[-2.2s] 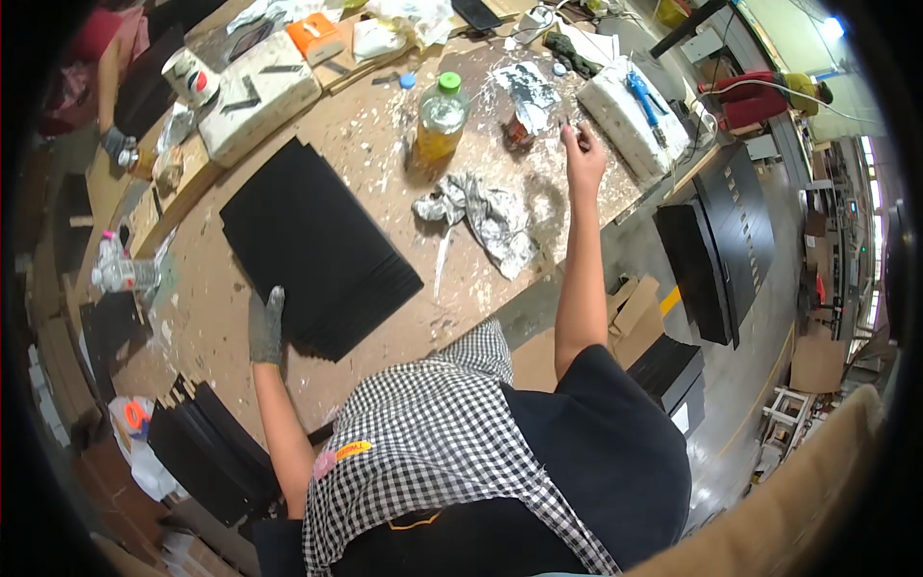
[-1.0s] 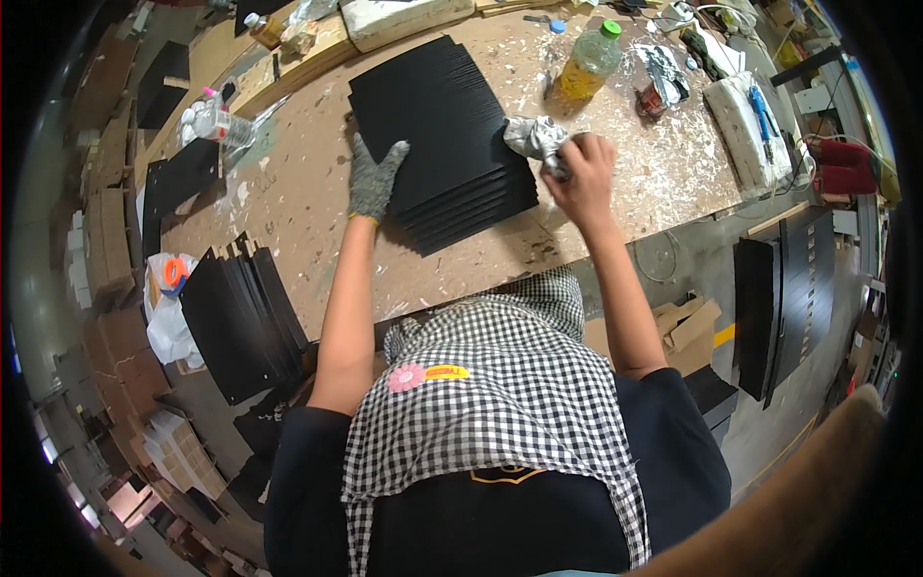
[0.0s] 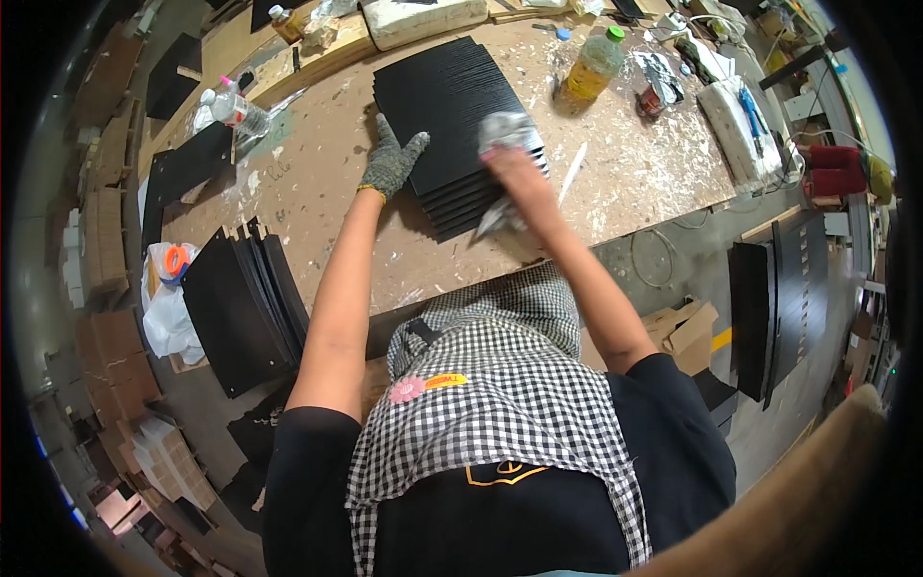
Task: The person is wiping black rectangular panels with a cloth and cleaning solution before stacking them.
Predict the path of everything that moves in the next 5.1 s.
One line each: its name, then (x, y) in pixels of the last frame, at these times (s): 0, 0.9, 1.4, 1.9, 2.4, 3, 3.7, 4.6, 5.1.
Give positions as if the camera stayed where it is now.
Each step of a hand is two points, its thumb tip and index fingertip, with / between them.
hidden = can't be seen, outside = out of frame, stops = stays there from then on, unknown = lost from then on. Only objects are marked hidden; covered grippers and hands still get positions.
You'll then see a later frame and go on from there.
stained white cloth: (506, 140) (504, 158) (435, 225) (469, 207) (566, 185) (435, 228) (432, 233) (508, 174) (521, 208)
right hand: (507, 179)/(491, 158) (492, 198)/(480, 177) (459, 232)/(445, 218) (478, 215)/(468, 193) (580, 172)/(575, 156) (433, 248)/(423, 231) (430, 234)/(412, 222) (515, 191)/(507, 164) (534, 191)/(524, 167)

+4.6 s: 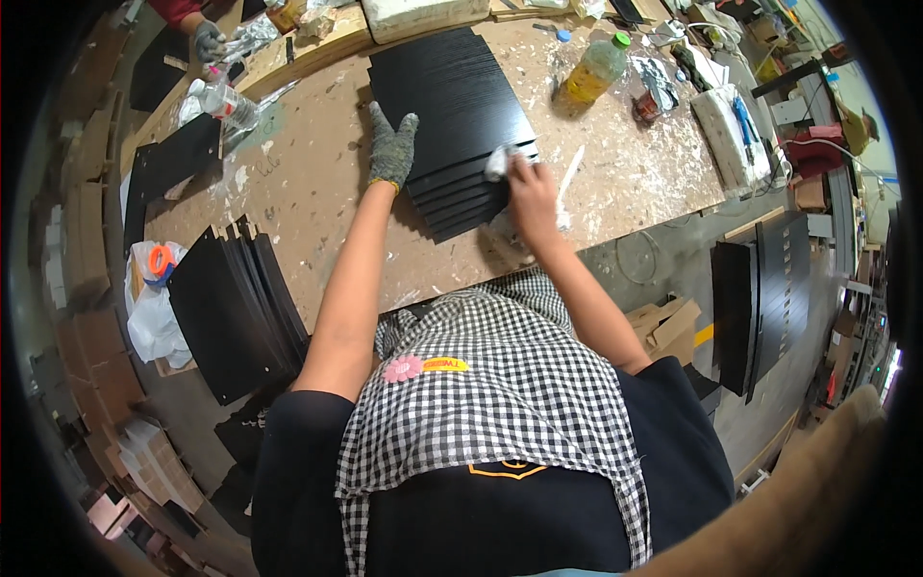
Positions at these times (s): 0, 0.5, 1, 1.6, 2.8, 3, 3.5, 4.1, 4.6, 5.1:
stained white cloth: (508, 176) (520, 211) (448, 234) (441, 252) (452, 249) (551, 220) (478, 148) (603, 186) stops
left hand: (415, 117)/(372, 105) (429, 123)/(373, 108) (429, 123)/(372, 110) (431, 120)/(374, 108) (423, 120)/(373, 110) (423, 120)/(372, 108) (412, 124)/(367, 114) (413, 124)/(377, 112) (404, 138)/(385, 130) (401, 145)/(392, 128)
right hand: (513, 193)/(507, 166) (533, 194)/(525, 170) (432, 261)/(426, 255) (435, 254)/(432, 243) (466, 248)/(451, 234) (564, 202)/(561, 188) (484, 179)/(472, 154) (506, 104)/(515, 86) (494, 115)/(503, 90) (508, 110)/(516, 93)

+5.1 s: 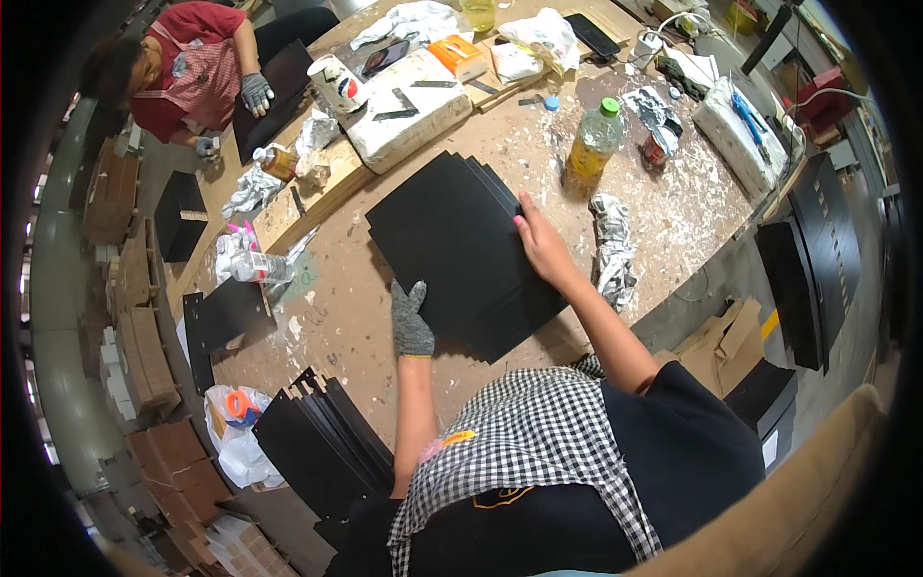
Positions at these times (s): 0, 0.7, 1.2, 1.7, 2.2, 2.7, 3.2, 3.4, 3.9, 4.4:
stack of black rectangular panels: (461, 252) (474, 257) (477, 264) (474, 269) stops
left hand: (425, 283)/(413, 263) (421, 294)/(413, 274) (406, 306)/(409, 295) (400, 309)/(413, 301) (385, 310)/(401, 298) (382, 317)/(401, 303) (385, 316)/(405, 300) (380, 316)/(398, 301) (385, 304)/(402, 295) (400, 311)/(405, 300)
right hand: (515, 222)/(519, 196) (542, 214)/(536, 207) (554, 217)/(550, 204) (547, 235)/(546, 213) (555, 243)/(552, 225) (567, 243)/(562, 224) (561, 243)/(551, 234) (566, 241)/(555, 232) (516, 279)/(512, 252) (524, 285)/(528, 250)

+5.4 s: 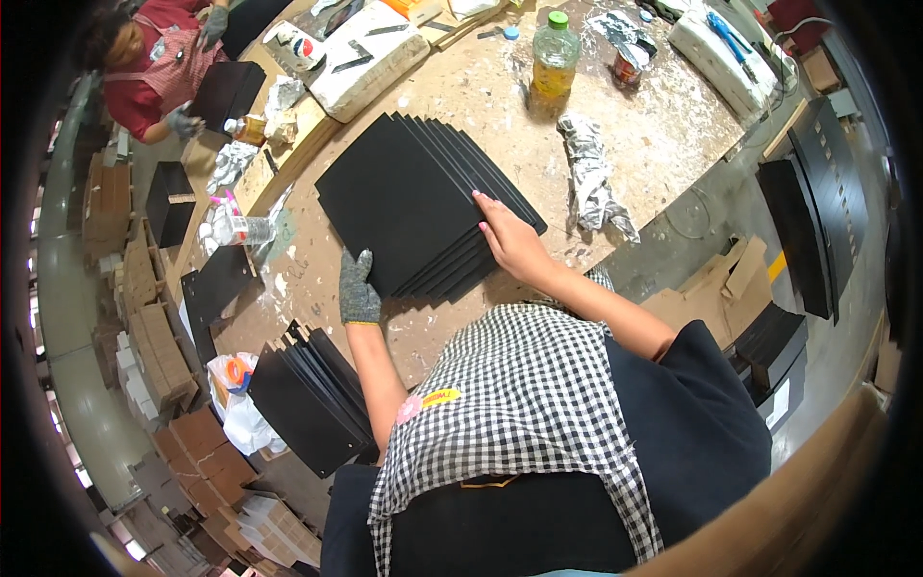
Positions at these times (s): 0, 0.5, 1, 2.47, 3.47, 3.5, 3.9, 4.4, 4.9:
small black applicator pad: (646, 40) (646, 40) (646, 40) (646, 40) (652, 59) (646, 63) (480, 161) (411, 122) (465, 186)
left hand: (370, 253)/(361, 232) (371, 258)/(367, 239) (373, 261)/(378, 252) (373, 287)/(363, 273) (338, 289)/(324, 281) (340, 283)/(325, 276) (417, 197)/(386, 176) (397, 207)/(338, 202) (401, 206)/(340, 201)
right hand: (484, 225)/(480, 195) (496, 226)/(497, 192) (516, 219)/(517, 186) (592, 136)/(590, 116) (670, 67)/(652, 68) (662, 71)/(643, 72) (489, 175)/(483, 153) (424, 128)/(410, 112) (484, 192)/(464, 174)

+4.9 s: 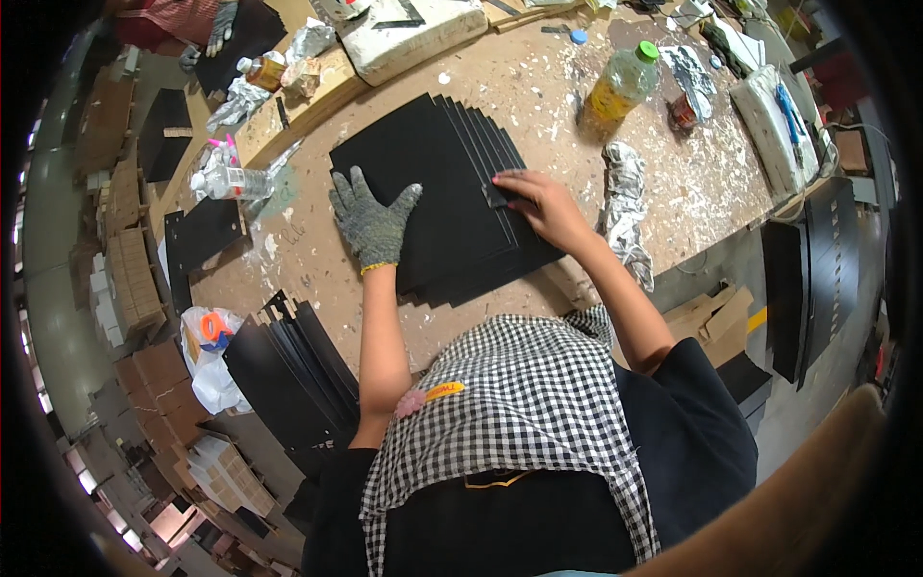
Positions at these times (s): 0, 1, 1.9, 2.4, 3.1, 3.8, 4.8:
small black applicator pad: (498, 195) (455, 116) (535, 256) (472, 106) (561, 255) (509, 113) (586, 256)
right hand: (514, 203)/(498, 180) (471, 126)/(457, 106) (547, 267)/(536, 243) (486, 114)/(472, 95) (572, 264)/(559, 241) (519, 125)/(509, 103) (589, 269)/(582, 245)

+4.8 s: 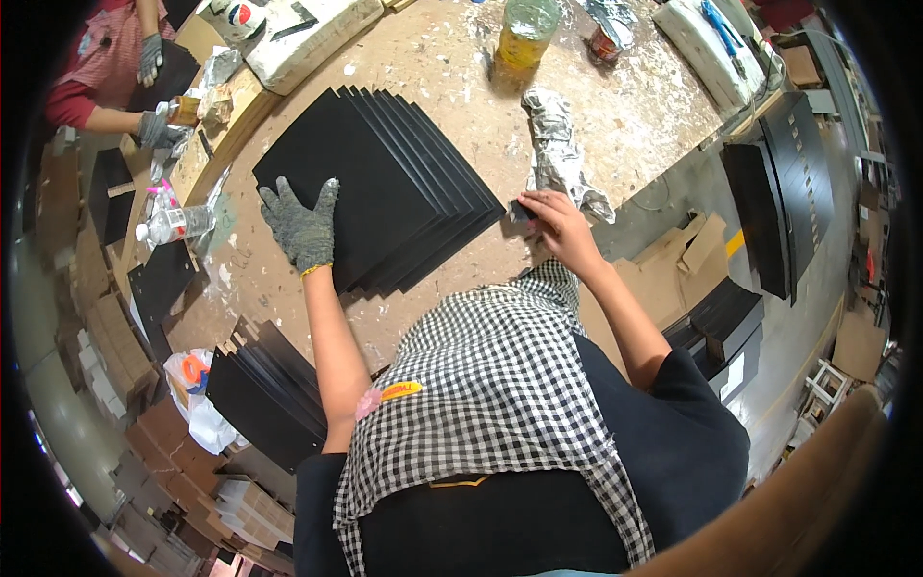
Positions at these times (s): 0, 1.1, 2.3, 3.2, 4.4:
small black applicator pad: (521, 211) (432, 102) (519, 200) (383, 83) (378, 76)
right hand: (534, 225)/(520, 201) (428, 110)/(436, 101) (522, 216)/(519, 190) (392, 90)/(376, 77) (390, 83)/(372, 73)

